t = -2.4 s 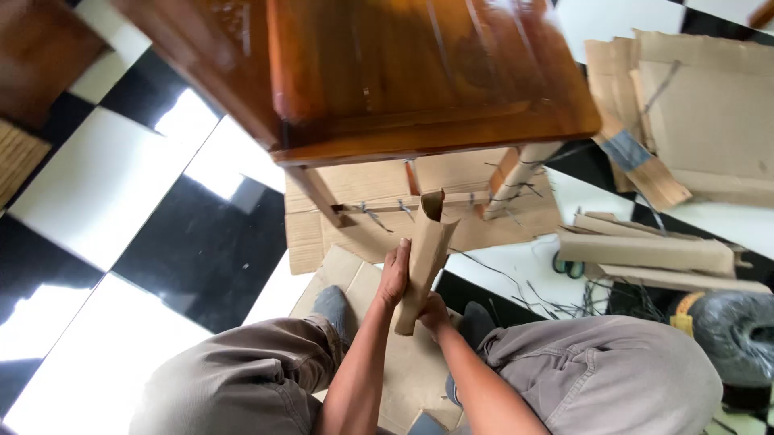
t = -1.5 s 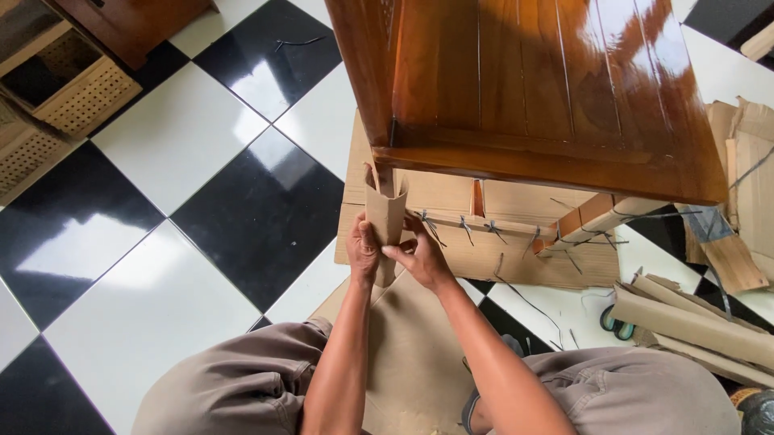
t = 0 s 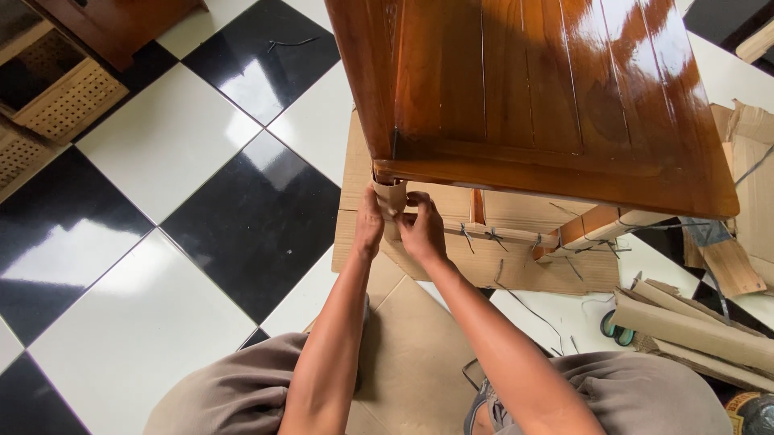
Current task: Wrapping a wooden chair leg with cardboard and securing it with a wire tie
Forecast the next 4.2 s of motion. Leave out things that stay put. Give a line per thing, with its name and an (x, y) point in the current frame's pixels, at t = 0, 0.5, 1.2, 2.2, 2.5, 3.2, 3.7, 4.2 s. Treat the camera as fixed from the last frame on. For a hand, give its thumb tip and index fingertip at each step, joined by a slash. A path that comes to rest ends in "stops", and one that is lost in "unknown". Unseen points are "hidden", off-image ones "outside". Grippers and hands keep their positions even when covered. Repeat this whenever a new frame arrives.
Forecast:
glossy wooden chair: (508, 109) (508, 109) (523, 102) (533, 92) (542, 94) (524, 96) stops
folded cardboard sleeve: (391, 205) (393, 202) (398, 198) (473, 207) (506, 231) (546, 267) (555, 249) (559, 252)
black wire tie: (527, 308) (527, 308) (527, 308) (527, 308) (527, 308) (527, 308) (527, 308) (579, 261)
left hand: (368, 186)/(380, 174) (414, 192)/(401, 182) (410, 187)/(401, 182) (508, 215)/(477, 188) (529, 243)/(498, 214) (559, 276)/(526, 247) (563, 259)/(531, 227) (571, 265)/(541, 233)
right hand: (396, 213)/(408, 195) (487, 210)/(491, 204) (542, 188)/(588, 174) (616, 122)/(632, 124) (655, 134)/(656, 130) (686, 165)/(628, 168) (523, 287)/(531, 278) (533, 286)/(534, 286)

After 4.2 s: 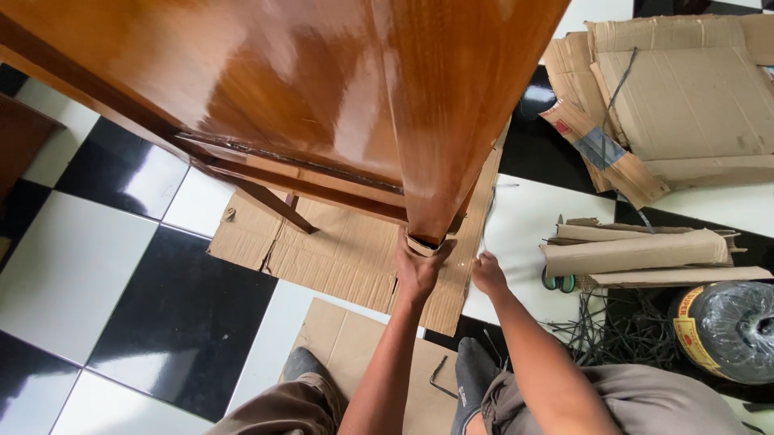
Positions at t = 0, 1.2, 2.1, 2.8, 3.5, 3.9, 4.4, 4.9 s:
folded cardboard sleeve: (422, 249) (421, 265) (418, 280) (416, 276) stops
black wire tie: (486, 227) (446, 258) (427, 265) (422, 257) (397, 273) (432, 274) stops
left hand: (458, 246)/(427, 224) (449, 253)/(418, 227) (400, 227)/(417, 219) (415, 220)/(417, 209) (412, 259)/(408, 254) (428, 261)/(426, 260) (439, 265)/(435, 263) (442, 273)/(438, 268)
right hand: (475, 258)/(481, 255) (446, 258)/(453, 237) (414, 265)/(436, 251) (414, 260)/(438, 253) (443, 262)/(445, 241) (451, 265)/(447, 263) (442, 283)/(437, 290) (443, 262)/(443, 256)

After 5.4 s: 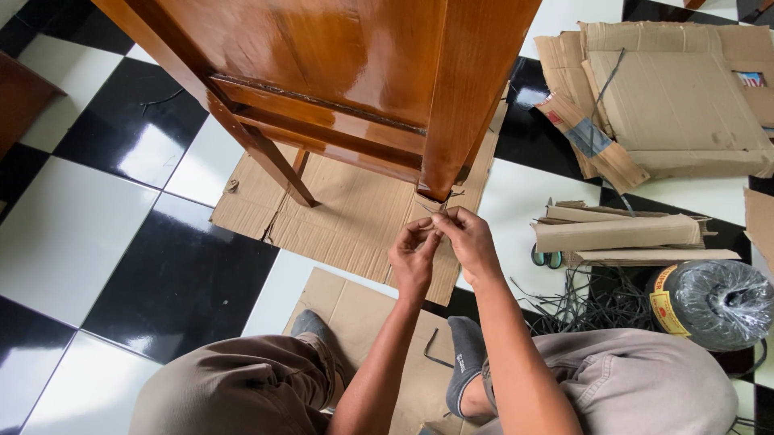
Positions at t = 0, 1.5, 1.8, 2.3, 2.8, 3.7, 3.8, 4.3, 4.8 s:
left hand: (442, 233)/(432, 221) (428, 222)/(430, 223) (431, 226)/(430, 220) (434, 232)/(430, 229) (428, 225)/(424, 226) (434, 227)/(438, 222) (433, 227)/(438, 221) (437, 230)/(442, 225) (439, 237)/(443, 227)
right hand: (432, 218)/(430, 220) (443, 227)/(445, 224) (440, 230)/(434, 225) (447, 237)/(444, 228) (457, 220)/(466, 223) (458, 208)/(462, 211) (461, 212)/(462, 216) (447, 238)/(446, 237) (453, 230)/(450, 225)

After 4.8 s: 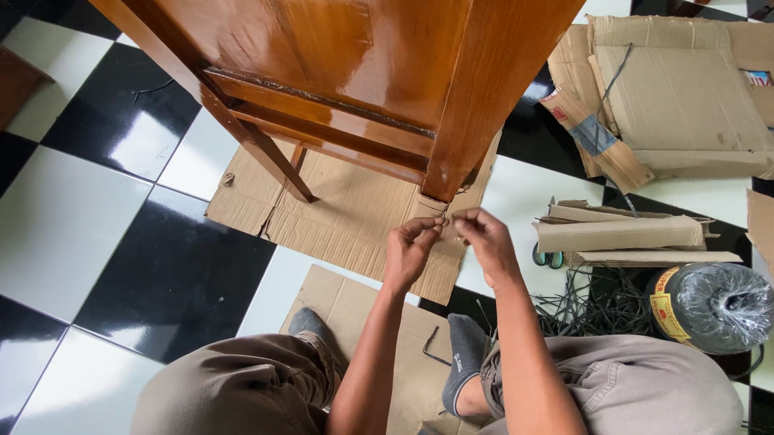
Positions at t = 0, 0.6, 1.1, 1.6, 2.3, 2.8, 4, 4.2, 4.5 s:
left hand: (440, 230)/(444, 220) (436, 232)/(441, 224) (438, 236)/(440, 230) (429, 209)/(442, 214) (439, 216)/(441, 221) stops

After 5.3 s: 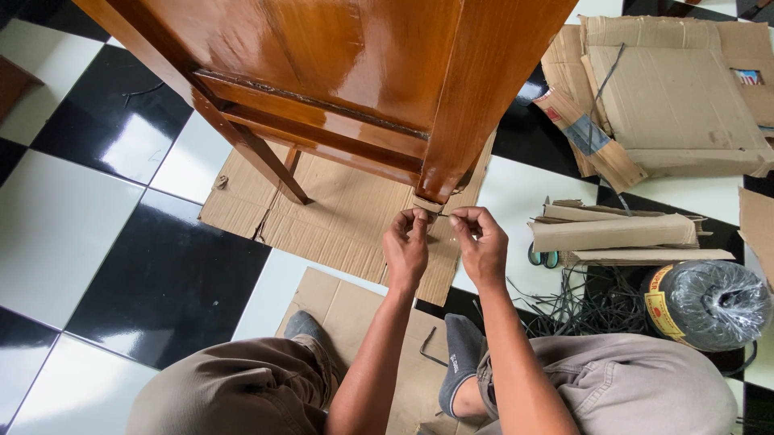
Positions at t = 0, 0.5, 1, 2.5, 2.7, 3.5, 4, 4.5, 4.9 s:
black wire tie: (438, 214) (440, 213) (441, 214) (424, 202) stops
black wire tie: hidden hidden hidden hidden hidden (505, 286) (471, 265) (442, 253) (480, 213)
left hand: (422, 215)/(428, 216) (430, 213)/(430, 214) (431, 213)/(428, 218) (449, 275)/(446, 277) (445, 279)/(442, 280) (439, 285)/(436, 287) (469, 258)/(469, 260) (431, 243)/(432, 247) (373, 214)/(374, 216)
right hand: (452, 219)/(453, 214) (460, 215)/(462, 211) (461, 217)/(465, 222) (474, 285)/(469, 284) (479, 292)/(484, 290) (508, 304)/(513, 293) (477, 260)/(471, 260) (455, 262)/(456, 268) (484, 218)/(482, 227)

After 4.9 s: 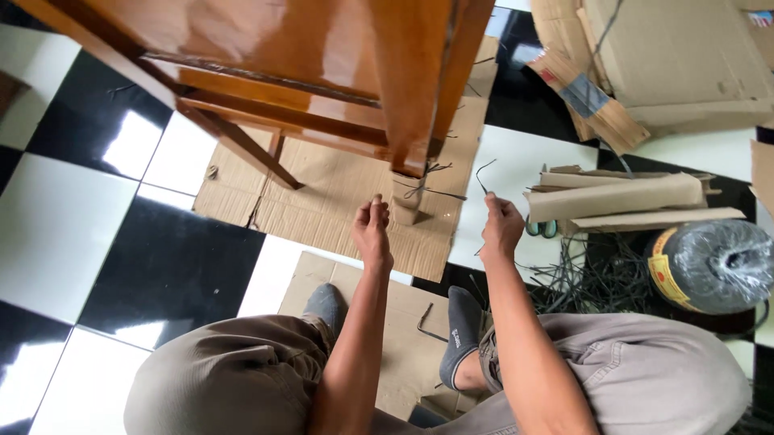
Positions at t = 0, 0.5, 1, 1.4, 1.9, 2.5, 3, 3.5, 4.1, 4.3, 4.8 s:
black wire tie: (486, 191) (436, 169) (412, 191) (419, 212) (422, 213) (416, 204) (416, 211) (423, 212) (425, 210) (424, 210) (417, 211)
left hand: (377, 198)/(379, 200) (393, 177)/(398, 161) (390, 197)/(386, 194) (411, 206)/(412, 206) (427, 210)/(426, 213) (429, 214)/(427, 216) (421, 217)/(416, 206) (424, 211)/(423, 212) (426, 212)/(424, 211) (423, 218)/(423, 217) (415, 221)/(417, 220)
right hand: (491, 197)/(488, 205) (430, 162)/(431, 166) (435, 188)/(435, 196) (431, 208)/(427, 215) (414, 232)/(416, 236) (419, 207)/(424, 205) (425, 213)/(428, 217) (438, 223)/(437, 225) (435, 215)/(436, 214) (431, 211)/(431, 211) (424, 216)/(421, 213)

